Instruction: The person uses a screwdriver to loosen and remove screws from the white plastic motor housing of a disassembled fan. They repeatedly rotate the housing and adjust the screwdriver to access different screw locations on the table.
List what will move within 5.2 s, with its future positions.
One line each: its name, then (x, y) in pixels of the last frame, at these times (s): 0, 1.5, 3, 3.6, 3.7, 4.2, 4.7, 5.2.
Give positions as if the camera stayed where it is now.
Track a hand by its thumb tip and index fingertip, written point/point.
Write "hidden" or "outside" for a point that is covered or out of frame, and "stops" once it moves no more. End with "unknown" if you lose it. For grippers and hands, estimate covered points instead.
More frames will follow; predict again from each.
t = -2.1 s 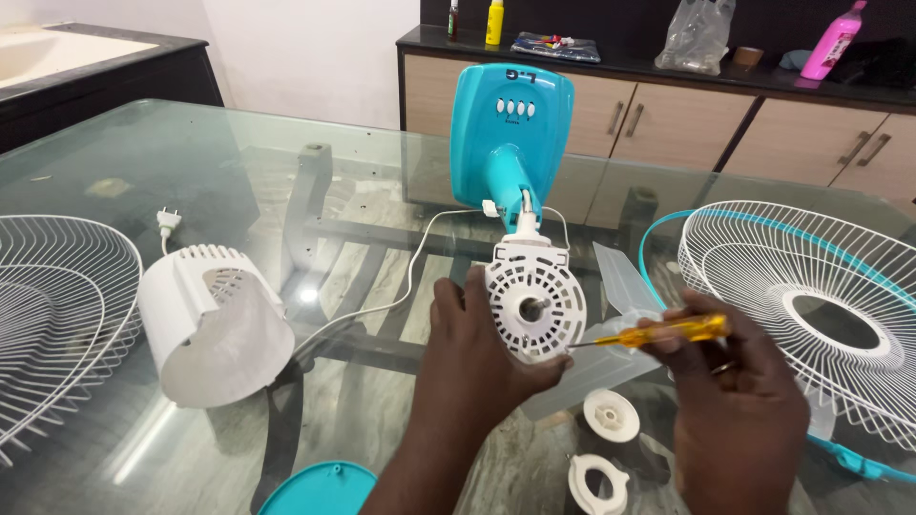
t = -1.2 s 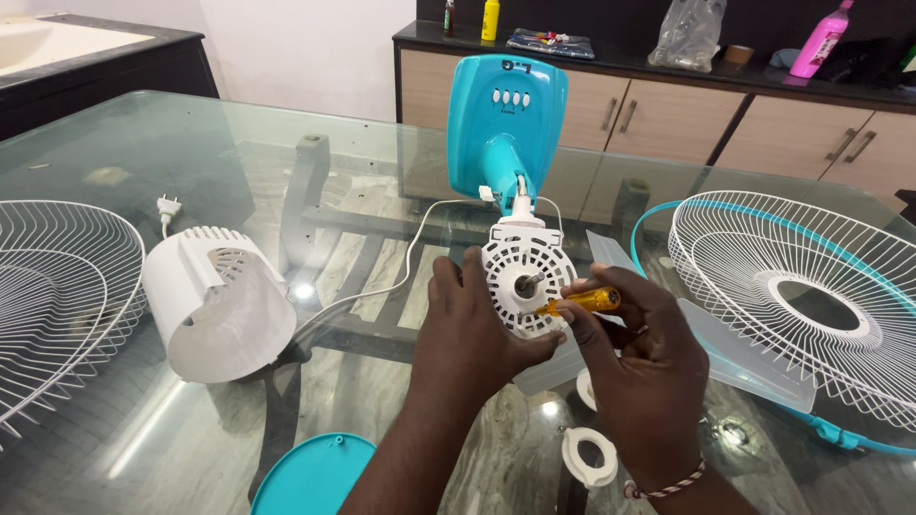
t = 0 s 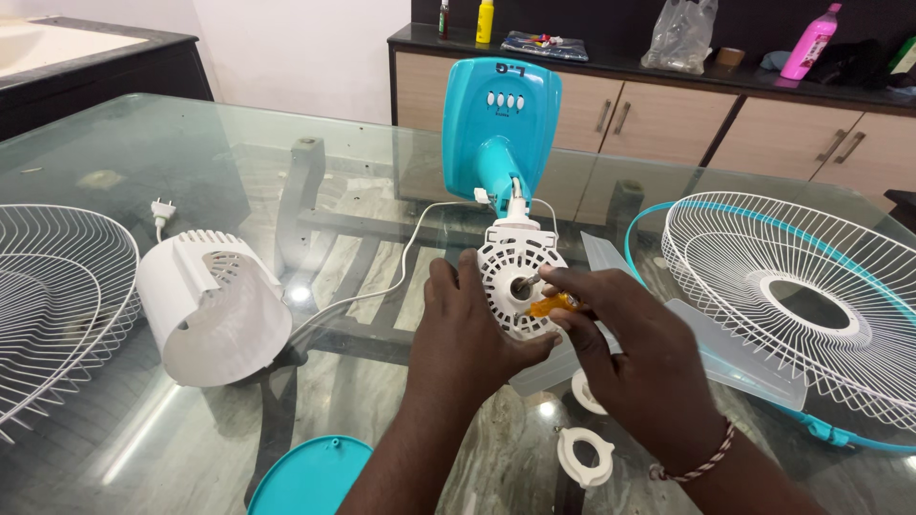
yellow-handled screwdriver: (548, 305) (549, 301) (535, 306) (623, 284) (613, 279) (567, 255) stops
left hand: (550, 348)/(471, 253) (553, 347)/(469, 254) (549, 347)/(467, 250) (556, 347)/(482, 261) (555, 347)/(477, 256) (555, 344)/(482, 252) (459, 286)/(461, 252) (435, 246)/(439, 233)
right hand: (558, 319)/(551, 276) (554, 324)/(544, 278) (544, 326)/(530, 290) (613, 233)/(597, 231) (570, 242)/(559, 250) (539, 262)/(535, 255) stops

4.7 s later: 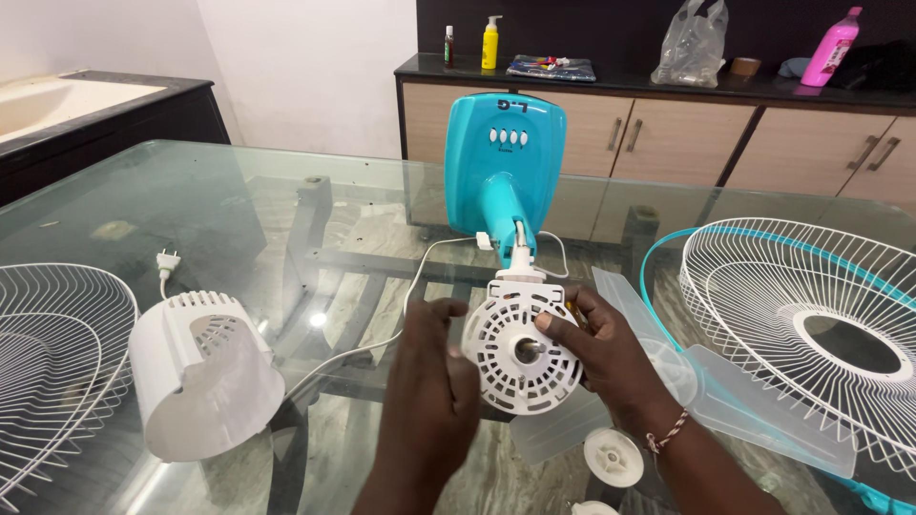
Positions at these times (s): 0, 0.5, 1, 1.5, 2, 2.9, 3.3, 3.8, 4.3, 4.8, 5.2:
small metal screw: hidden (427, 301) (513, 307) (522, 313) (524, 315) (523, 315) (525, 313) (526, 310) (526, 313) (521, 313) (518, 314)
left hand: (451, 353)/(454, 313) (425, 311)/(429, 294) (503, 320)/(499, 302) (523, 322)/(498, 311) (530, 326)/(498, 316) (519, 323)/(507, 308) (516, 321)/(499, 312) (516, 325)/(515, 308) (518, 329)/(513, 314) (516, 328)/(507, 319) (516, 326)/(494, 323)

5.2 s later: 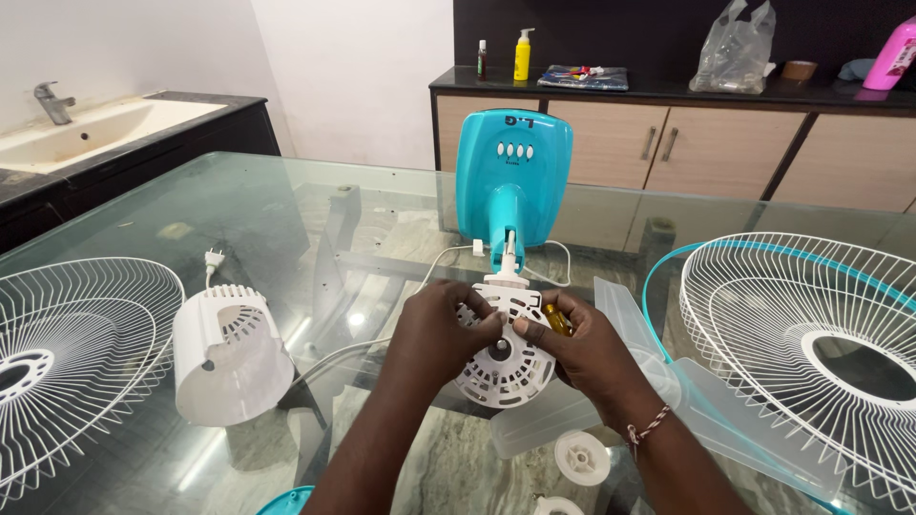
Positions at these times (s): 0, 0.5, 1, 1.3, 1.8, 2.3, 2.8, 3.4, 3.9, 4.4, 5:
yellow-handled screwdriver: (555, 319) (556, 315) (557, 313) (557, 313) (556, 314) (555, 310) (559, 312) (557, 307) (571, 308) (581, 303) (627, 302)
teal fan body with white motor housing: (508, 276) (509, 274) (507, 274) (508, 275) (504, 274) (504, 273) (508, 274) (507, 273) (508, 271) (507, 271) (529, 270)
left hand: (499, 325)/(480, 321) (500, 317)/(490, 306) (498, 321)/(491, 314) (501, 319)/(491, 317) (496, 320)/(485, 318) (496, 317)/(474, 307) (504, 316)/(478, 304) (501, 316)/(486, 277) (506, 315)/(501, 303) (513, 317)/(507, 306) (534, 316)/(530, 296)
right hand: (519, 324)/(520, 313) (523, 321)/(524, 310) (532, 308)/(520, 308) (531, 309)/(524, 309) (526, 309)/(522, 311) (527, 307)/(521, 308) (531, 308)/(527, 306) (530, 304)/(526, 299) (528, 305)/(531, 284) (537, 300)/(547, 282) (632, 272)/(622, 249)

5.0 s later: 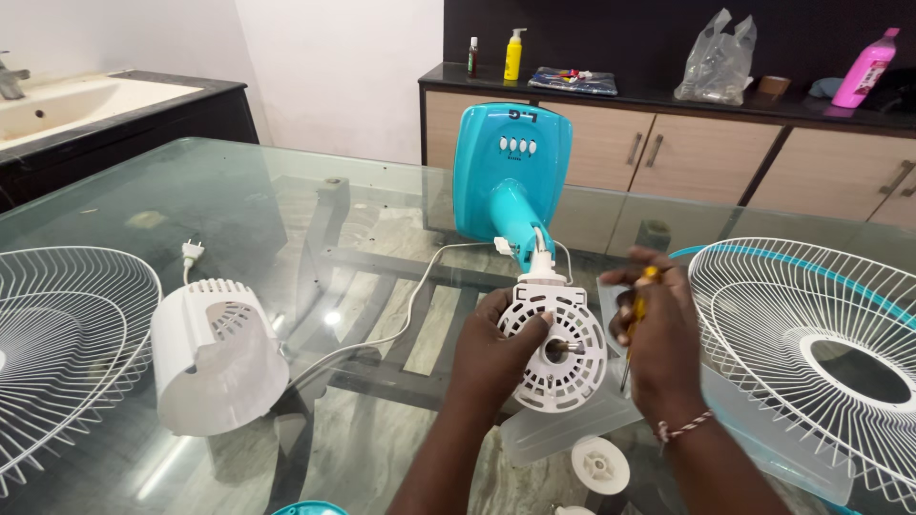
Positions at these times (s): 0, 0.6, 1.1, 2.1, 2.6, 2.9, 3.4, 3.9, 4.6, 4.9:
yellow-handled screwdriver: (638, 308) (615, 283) (604, 288) (596, 314) (582, 318) (602, 324) (620, 328) (614, 339) (608, 323) (614, 323)
right hand: (645, 278)/(634, 254) (620, 266)/(645, 238) (598, 281)/(624, 253) (601, 322)/(601, 284) (582, 328)/(563, 283) (583, 334)/(625, 312) (618, 340)/(632, 306) (603, 349)/(628, 332) (600, 339)/(625, 328) (608, 343)/(616, 316)

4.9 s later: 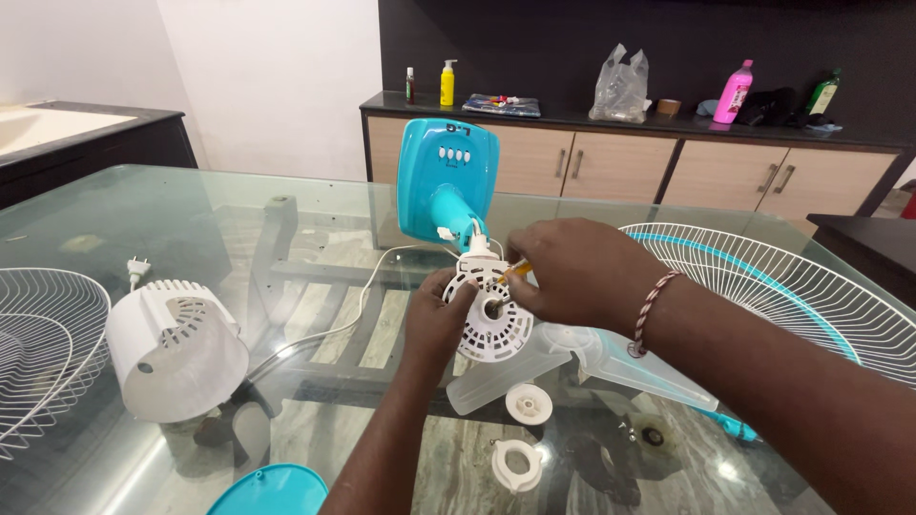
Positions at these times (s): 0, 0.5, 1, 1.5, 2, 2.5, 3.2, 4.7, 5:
right hand: (512, 282)/(519, 266) (500, 269)/(534, 270) (510, 275)/(509, 259) (526, 268)/(548, 267) (502, 276)/(532, 280) (514, 278)/(525, 264) (512, 286)/(520, 274) (514, 283)/(543, 288) (519, 277)/(543, 300)

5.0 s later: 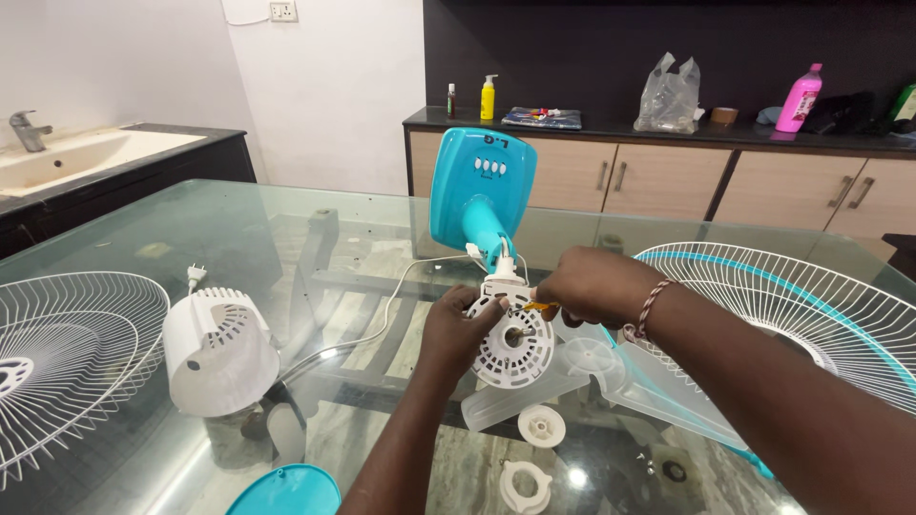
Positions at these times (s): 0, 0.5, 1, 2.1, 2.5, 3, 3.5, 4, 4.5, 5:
yellow-handled screwdriver: (538, 305) (535, 304) (537, 308) (612, 332) (592, 340) (589, 343) stops
left hand: (506, 305)/(498, 305) (506, 302)/(497, 303) (505, 303)/(499, 303) (486, 292)/(484, 282) (478, 281)/(481, 282) (476, 374)/(472, 376) (498, 463)/(495, 452) (498, 466)/(498, 453) (506, 454)/(497, 440) (490, 326)/(485, 322)
right hand: (539, 296)/(563, 320) (535, 313)/(541, 302) (540, 302)/(571, 328) (596, 340)/(597, 349) (581, 347)/(586, 356) (578, 351)/(587, 358) stops

